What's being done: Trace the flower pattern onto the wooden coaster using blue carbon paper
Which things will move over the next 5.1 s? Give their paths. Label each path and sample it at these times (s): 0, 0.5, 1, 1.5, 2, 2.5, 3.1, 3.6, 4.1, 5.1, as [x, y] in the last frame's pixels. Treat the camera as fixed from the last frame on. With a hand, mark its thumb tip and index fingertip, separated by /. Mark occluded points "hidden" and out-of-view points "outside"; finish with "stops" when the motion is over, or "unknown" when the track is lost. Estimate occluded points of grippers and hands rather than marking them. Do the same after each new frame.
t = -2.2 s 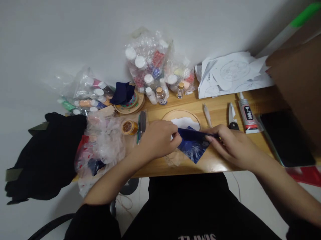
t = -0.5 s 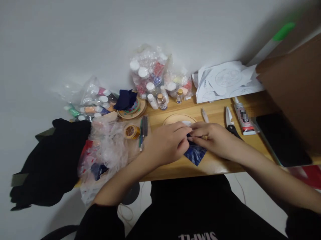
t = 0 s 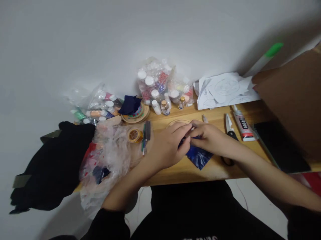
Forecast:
folded stack of dark blue carbon paper: [187, 142] [172, 145] [184, 149] [188, 147] [190, 147] [186, 143] [88, 142] [115, 137] stops
small clear plastic bag: [185, 143] [170, 142] [181, 147] [186, 143] [188, 143] [184, 140] [83, 142] [115, 135] stops
left hand: [188, 138]/[194, 129] [158, 130]/[157, 117] [162, 134]/[167, 132] [174, 134]/[173, 135] [181, 133]/[177, 129] [169, 129]/[170, 127] [76, 145]/[47, 146] [154, 127]/[156, 123] [143, 125]/[144, 119] [97, 139]/[96, 139]
right hand: [185, 139]/[187, 147] [176, 128]/[171, 114] [181, 125]/[179, 123] [187, 122]/[184, 121] [182, 133]/[184, 133] [186, 127]/[186, 127] [187, 126]/[189, 127] [194, 115]/[186, 125] [200, 114]/[203, 119] [219, 100]/[192, 112]

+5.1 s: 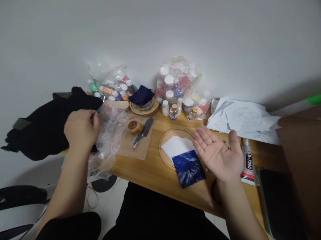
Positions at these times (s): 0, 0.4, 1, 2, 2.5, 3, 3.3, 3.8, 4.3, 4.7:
blue carbon paper sheet: [189, 168] [189, 168] [189, 168] [189, 168] [189, 168] [189, 168] [189, 168] [186, 169] [198, 173] [231, 144]
white flower pattern paper: [177, 147] [177, 147] [177, 147] [177, 147] [177, 147] [177, 147] [177, 147] [177, 147] [177, 147] [183, 150]
folded stack of dark blue carbon paper: [115, 120] [115, 120] [115, 120] [115, 120] [115, 120] [98, 114] [102, 116] [100, 116] stops
small clear plastic bag: [115, 119] [115, 119] [115, 119] [115, 119] [115, 119] [99, 114] [103, 116] stops
left hand: [98, 115]/[98, 114] [98, 119]/[97, 121] [34, 134]/[77, 114] [116, 138]/[119, 134] [116, 133]/[112, 123] [85, 111]/[83, 108] [100, 108]/[96, 111] [175, 141]/[178, 134] [170, 139]/[174, 138] [173, 160]/[182, 146]
right hand: [233, 127]/[199, 128] [235, 127]/[203, 128] [230, 128]/[203, 127] [241, 131]/[204, 121] [226, 133]/[232, 160] [222, 132]/[228, 157] [219, 133]/[224, 155] [194, 165]/[198, 156] [203, 171]/[208, 183] [236, 149]/[236, 149]

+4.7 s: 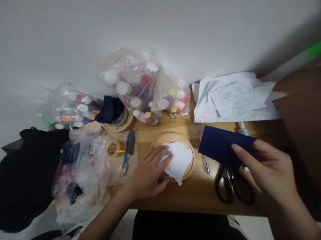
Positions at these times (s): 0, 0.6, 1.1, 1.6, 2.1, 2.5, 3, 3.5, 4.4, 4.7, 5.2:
blue carbon paper sheet: [226, 146] [240, 179] [236, 199] [228, 185] [207, 184] [221, 182] [223, 186] [200, 178] [171, 167] [171, 164] [168, 169]
white flower pattern paper: [176, 161] [167, 158] [172, 159] [175, 160] [172, 162] [172, 162] [173, 157] [150, 135] [153, 140] [155, 141] [156, 143]
left hand: [168, 175]/[173, 156] [163, 162]/[157, 147] [160, 166]/[161, 151] [162, 168]/[162, 153] [161, 153]/[162, 146] [162, 174]/[168, 158] [156, 161]/[166, 156] [144, 147]/[149, 143] [146, 150]/[153, 145] [147, 150]/[154, 146] [147, 152]/[155, 147]
right hand: [232, 147]/[232, 144] [245, 174]/[248, 158] [243, 193]/[244, 175] [233, 181]/[236, 171] [211, 181]/[215, 177] [223, 182]/[242, 199] [224, 188]/[237, 199] unknown

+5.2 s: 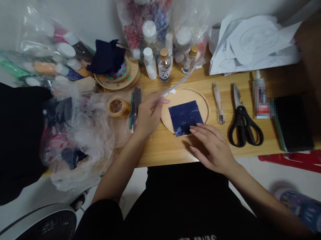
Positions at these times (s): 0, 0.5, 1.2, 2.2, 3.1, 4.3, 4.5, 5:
blue carbon paper sheet: [186, 118] [194, 126] [194, 126] [194, 126] [194, 126] [183, 124] [181, 125] [181, 139]
white flower pattern paper: [177, 85] [193, 116] [188, 115] [189, 116] [209, 89] [240, 109] [237, 111] [199, 117]
left hand: [165, 97]/[171, 96] [173, 126]/[190, 116] [168, 130]/[180, 122] [176, 135]/[182, 130] [168, 123]/[165, 110] [162, 110]/[174, 102] [164, 107]/[176, 102] [154, 109]/[165, 101]
right hand: [192, 146]/[191, 131] [212, 117]/[212, 106] [201, 110]/[204, 110] [202, 107]/[203, 107] [221, 101]/[226, 104] [250, 123]/[255, 123] [246, 124]/[254, 124] [210, 126]/[217, 125]

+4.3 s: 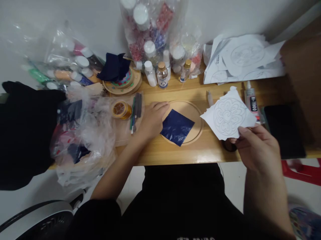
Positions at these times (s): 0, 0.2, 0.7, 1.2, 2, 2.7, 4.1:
white flower pattern paper: [228, 115] [225, 117] [192, 121] [181, 122] [178, 124] [179, 124] [195, 117]
left hand: [159, 114]/[170, 107] [161, 111]/[173, 107] [151, 113]/[162, 106] [152, 143]/[161, 134] [161, 145]/[170, 140] [156, 144]/[166, 137] [179, 156]/[175, 140]
right hand: [235, 128]/[242, 128] [233, 129]/[241, 129] [200, 130]/[208, 129] [190, 130]/[198, 129] [187, 130]/[196, 130] [188, 131]/[196, 130] [200, 129]/[212, 129]

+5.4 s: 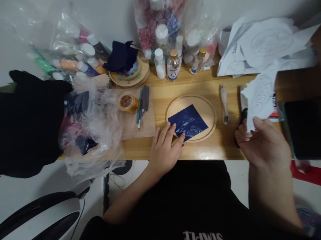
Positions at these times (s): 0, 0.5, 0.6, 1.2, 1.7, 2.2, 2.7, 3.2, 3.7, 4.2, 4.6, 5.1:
blue carbon paper sheet: [188, 123] [188, 123] [188, 123] [188, 123] [188, 123] [188, 123] [188, 123] [186, 124] [180, 122] [181, 123] stops
white flower pattern paper: [261, 95] [253, 99] [253, 99] [231, 106] [201, 116] [197, 117] [207, 111] [209, 112] [207, 113] [206, 113] [205, 113] [203, 114]
left hand: [182, 145]/[184, 135] [181, 146]/[183, 135] [181, 146]/[183, 135] [180, 145]/[183, 134] [180, 145]/[182, 135] [181, 145]/[182, 134] [180, 144]/[182, 134] [181, 139]/[183, 136] [182, 141]/[183, 135] [179, 148]/[183, 136] [175, 153]/[179, 137] [180, 156]/[182, 135]
right hand: [248, 118]/[255, 126] [244, 120]/[250, 124] [244, 120]/[250, 122] [233, 122]/[240, 121] [210, 127]/[220, 126] [207, 127]/[215, 126] [213, 125]/[221, 124] [215, 125]/[221, 124] [216, 125]/[222, 124] [215, 126]/[221, 124] stops

